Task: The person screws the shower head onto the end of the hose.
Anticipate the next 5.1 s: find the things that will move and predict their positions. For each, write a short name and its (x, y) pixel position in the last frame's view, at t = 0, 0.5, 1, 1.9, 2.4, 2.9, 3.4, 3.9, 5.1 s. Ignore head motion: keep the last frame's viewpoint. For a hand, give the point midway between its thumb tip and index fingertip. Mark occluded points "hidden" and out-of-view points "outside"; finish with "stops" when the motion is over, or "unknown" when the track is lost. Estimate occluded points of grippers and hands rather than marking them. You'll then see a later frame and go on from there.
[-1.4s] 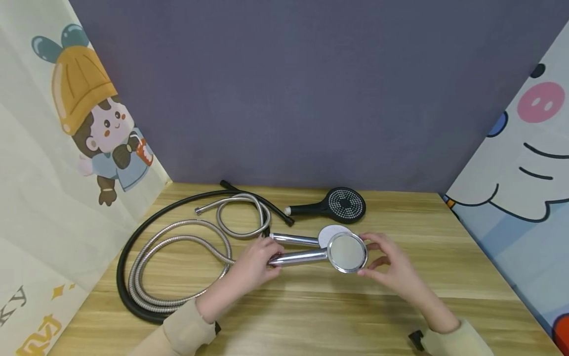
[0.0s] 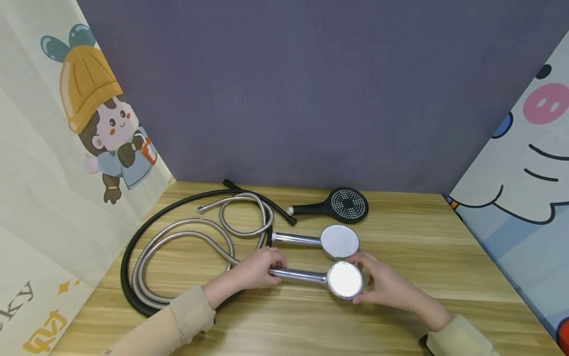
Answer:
left hand: (285, 278) (287, 280) (286, 279) (282, 269) (283, 250) (286, 237) (286, 230) (288, 234) (287, 241)
right hand: (353, 284) (353, 285) (353, 286) (359, 272) (364, 254) (366, 240) (364, 236) (360, 234) (356, 237)

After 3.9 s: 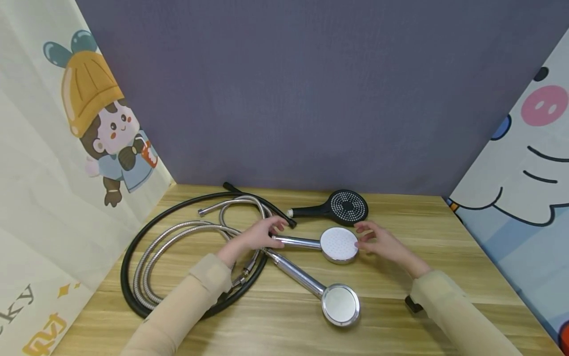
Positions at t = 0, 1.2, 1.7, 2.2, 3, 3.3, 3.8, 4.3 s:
chrome shower head with white face: (320, 243) (320, 244) (320, 242) (321, 237) (324, 233) (327, 231) (329, 229) (331, 228)
right hand: (359, 237) (356, 239) (355, 237) (357, 233) (365, 227) (368, 223) (371, 218) (375, 215)

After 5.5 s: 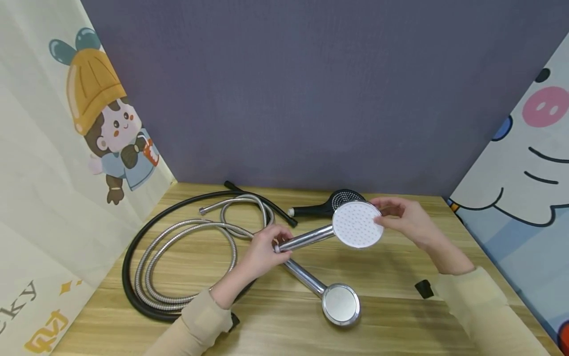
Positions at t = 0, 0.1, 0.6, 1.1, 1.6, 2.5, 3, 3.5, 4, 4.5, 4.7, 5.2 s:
chrome shower head with white face: (333, 229) (334, 228) (337, 230) (335, 232) (333, 236) (335, 239) (336, 239) (336, 238) (328, 224) (325, 213) (325, 210) (328, 204)
left hand: (294, 248) (294, 248) (302, 251) (307, 249) (314, 255) (316, 261) (319, 262) (320, 262) (317, 249) (317, 238) (318, 235) (322, 230)
right hand: (376, 213) (376, 212) (377, 206) (375, 206) (371, 208) (370, 210) (369, 204) (372, 200) (381, 198) (376, 209) (371, 214) (356, 223)

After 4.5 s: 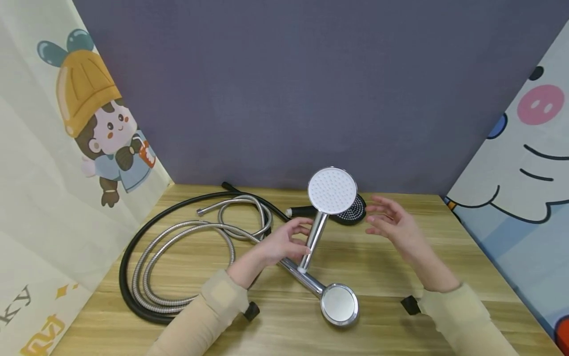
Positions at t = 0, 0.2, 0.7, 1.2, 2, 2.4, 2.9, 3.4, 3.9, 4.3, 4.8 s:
chrome shower head with white face: (323, 213) (323, 210) (325, 204) (330, 203) (337, 207) (341, 207) (344, 204) (345, 202) (347, 202) (360, 203) (369, 204)
left hand: (315, 238) (316, 235) (320, 230) (326, 230) (333, 234) (334, 238) (334, 251) (333, 251) (335, 253) (321, 248) (291, 230)
right hand: (374, 209) (369, 213) (354, 223) (343, 223) (339, 221) (341, 222) (344, 218) (345, 217) (347, 219) (358, 219) (367, 219)

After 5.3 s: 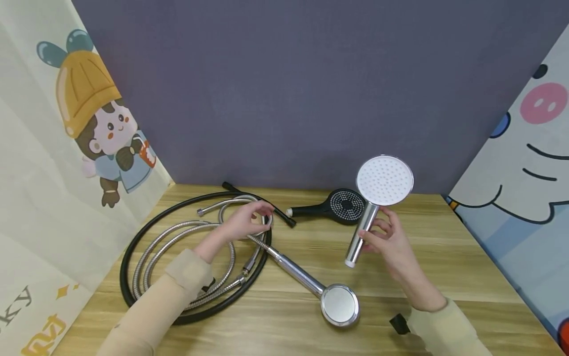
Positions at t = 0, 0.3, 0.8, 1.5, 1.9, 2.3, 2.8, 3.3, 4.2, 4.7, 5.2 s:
short silver metal hose: (238, 201) (238, 201) (239, 201) (239, 201) (239, 201) (240, 201) (235, 200) (220, 203) (219, 208) stops
left hand: (274, 220) (269, 223) (267, 233) (264, 244) (260, 256) (260, 255) (264, 243) (259, 228) (272, 226) (280, 231) (283, 232)

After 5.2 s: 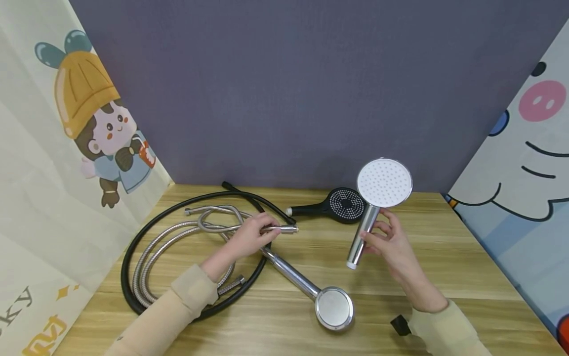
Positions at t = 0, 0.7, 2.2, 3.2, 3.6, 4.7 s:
chrome shower head with white face: (373, 207) (373, 206) (374, 200) (380, 191) stops
short silver metal hose: (219, 212) (219, 214) (223, 221) (225, 223) stops
left hand: (282, 232) (287, 235) (300, 239) (312, 240) (312, 238) (317, 242)
right hand: (372, 222) (372, 223) (370, 213) (372, 202) stops

